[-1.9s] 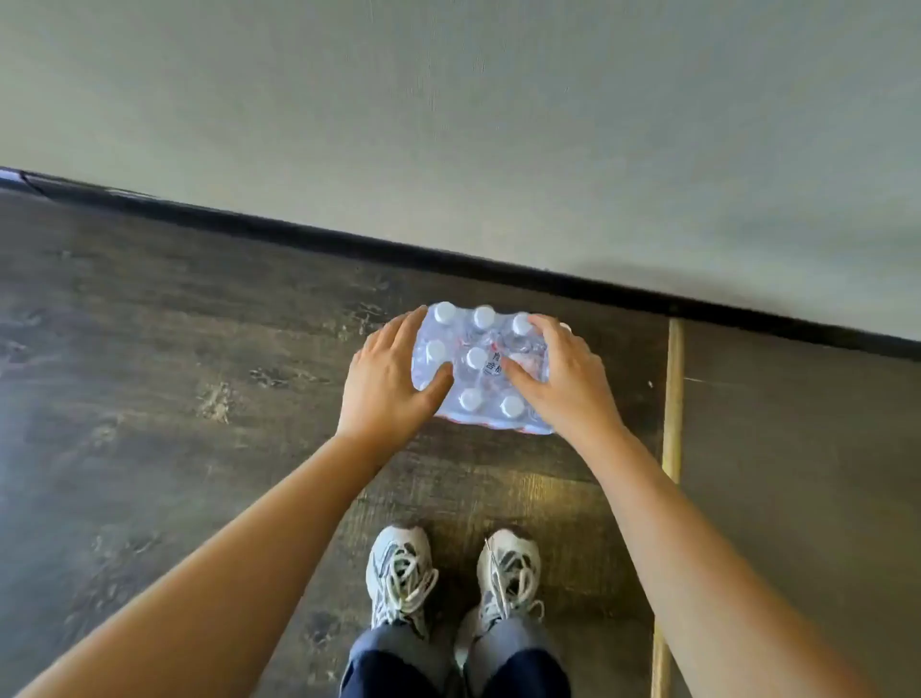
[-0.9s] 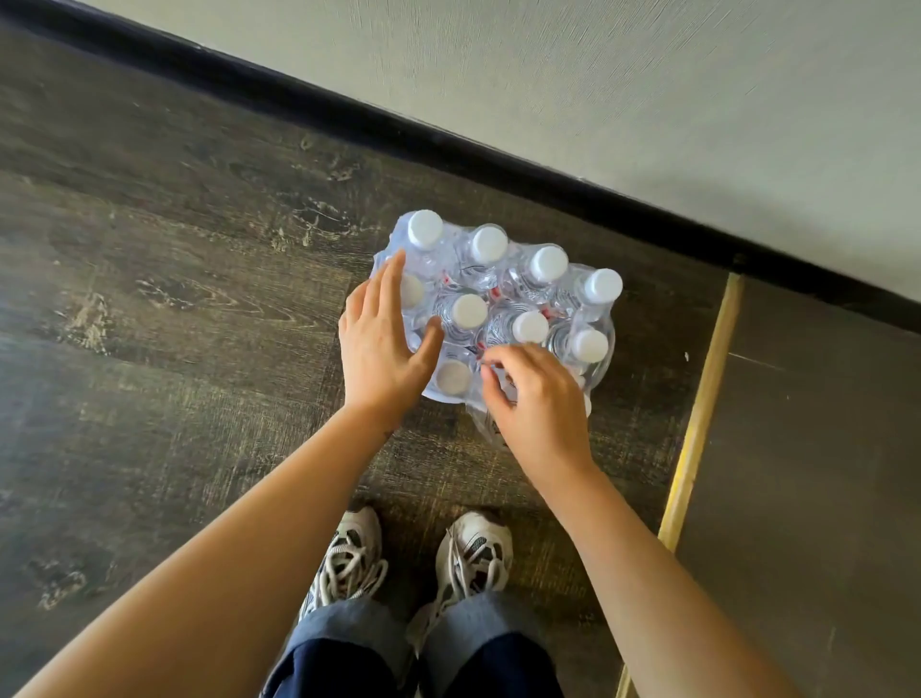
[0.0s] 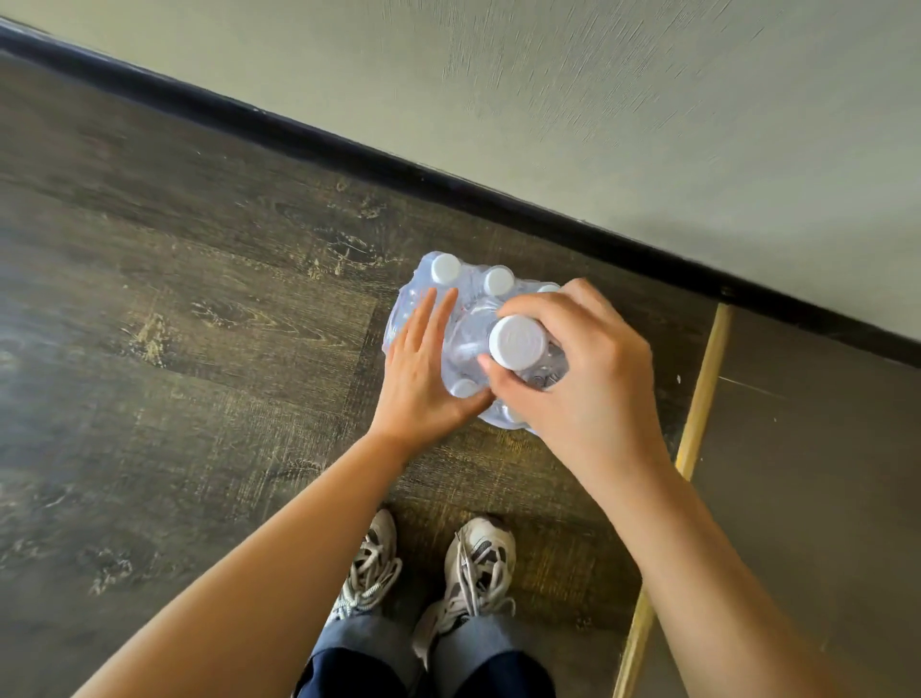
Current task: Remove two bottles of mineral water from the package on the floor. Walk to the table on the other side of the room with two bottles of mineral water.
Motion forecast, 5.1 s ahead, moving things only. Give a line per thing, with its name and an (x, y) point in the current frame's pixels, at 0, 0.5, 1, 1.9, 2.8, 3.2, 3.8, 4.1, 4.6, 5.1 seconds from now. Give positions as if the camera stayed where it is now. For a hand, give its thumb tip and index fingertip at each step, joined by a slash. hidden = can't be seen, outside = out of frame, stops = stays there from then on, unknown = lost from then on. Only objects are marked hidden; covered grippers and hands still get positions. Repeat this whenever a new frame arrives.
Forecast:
clear water bottle with white cap and red-white label: (501, 350) (411, 292) (407, 284) (408, 275) (361, 264) hidden hidden hidden hidden hidden
clear water bottle with white cap and red-white label: (525, 355) (525, 355) (514, 351) (684, 331) (532, 266) hidden hidden hidden hidden hidden
left hand: (500, 377)/(461, 289) (459, 329)/(403, 283) (455, 318)/(406, 281) (459, 313)/(408, 274) (435, 317)/(368, 264) unknown
right hand: (487, 356)/(507, 315) (539, 314)/(528, 309) (521, 362)/(530, 337) (706, 322)/(765, 292) (500, 358)/(551, 302) unknown

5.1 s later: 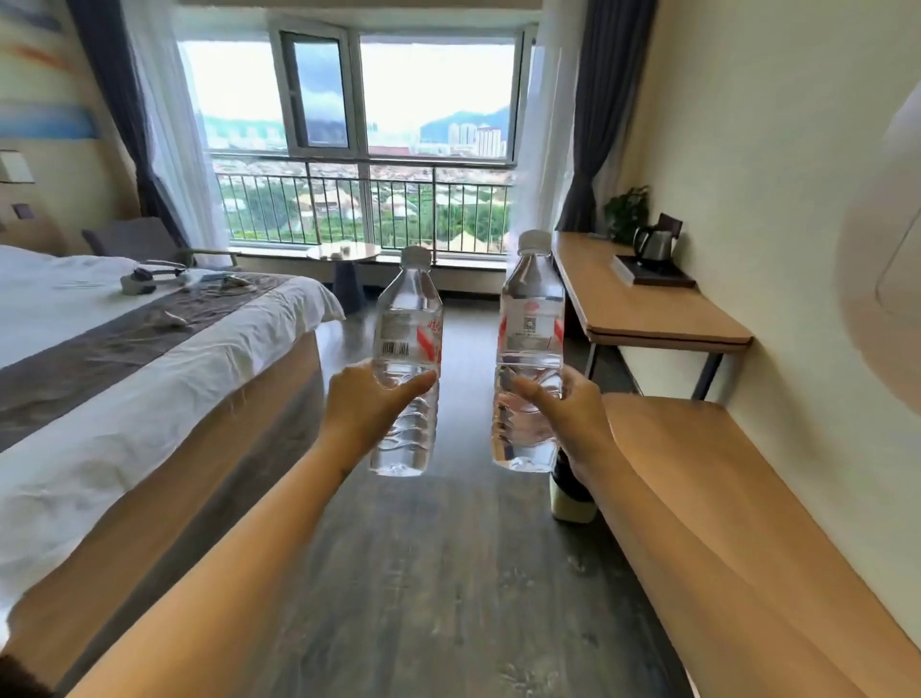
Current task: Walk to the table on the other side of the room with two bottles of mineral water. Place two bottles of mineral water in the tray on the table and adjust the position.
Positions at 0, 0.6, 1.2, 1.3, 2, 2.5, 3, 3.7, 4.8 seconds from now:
clear water bottle with white cap and red-white label: (407, 364) (471, 256) (512, 200) (528, 193) (640, 206) (678, 243) (682, 250) (678, 243) (674, 239)
clear water bottle with white cap and red-white label: (528, 355) (512, 270) (541, 209) (554, 204) (657, 217) (685, 246) (689, 266) (684, 249) (678, 243)
left hand: (433, 371)/(412, 379) (482, 259)/(474, 267) (517, 202)/(514, 210) (532, 195)/(529, 205) (644, 212)/(645, 213) (672, 251)/(677, 249) (679, 257)/(686, 255) (678, 243)/(689, 236) (685, 236)/(695, 231)
right hand: (505, 380)/(519, 366) (500, 274)/(509, 277) (534, 210)/(540, 216) (547, 205)/(554, 211) (649, 224)/(658, 222) (672, 252)/(688, 250) (675, 270)/(695, 270) (684, 247)/(704, 242) (687, 239)/(697, 237)

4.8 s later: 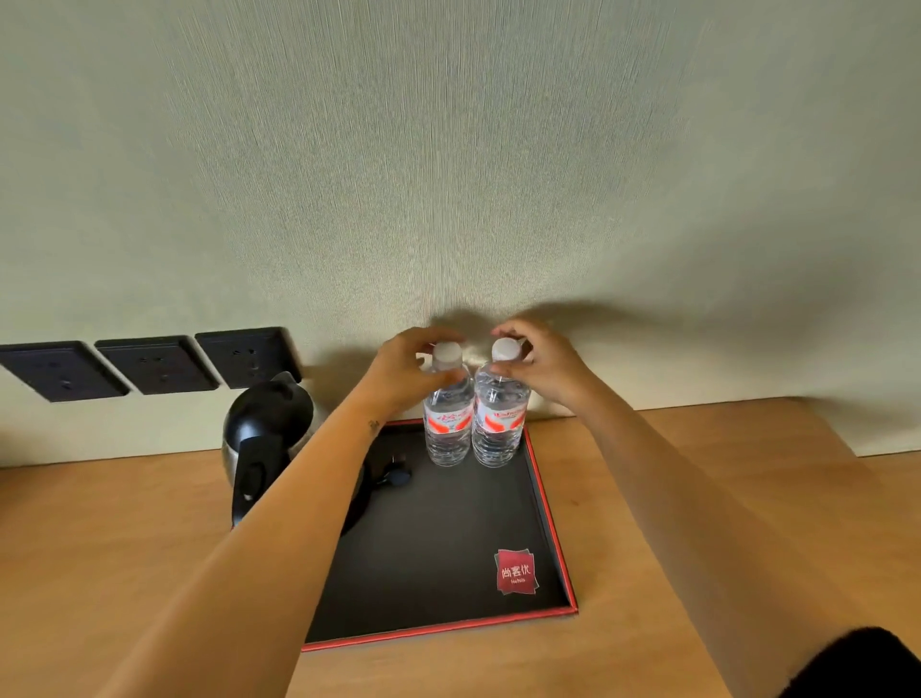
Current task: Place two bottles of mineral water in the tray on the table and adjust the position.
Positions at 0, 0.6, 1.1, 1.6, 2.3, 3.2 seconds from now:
left hand: (459, 372)/(462, 333) (453, 369)/(458, 345) (454, 371)/(460, 347) (451, 356)/(459, 335) (455, 357)/(462, 335) (461, 336)/(452, 292)
right hand: (487, 374)/(490, 340) (477, 368)/(497, 348) (487, 377)/(500, 347) (496, 361)/(511, 338) (497, 372)/(501, 347) (512, 338)/(517, 291)

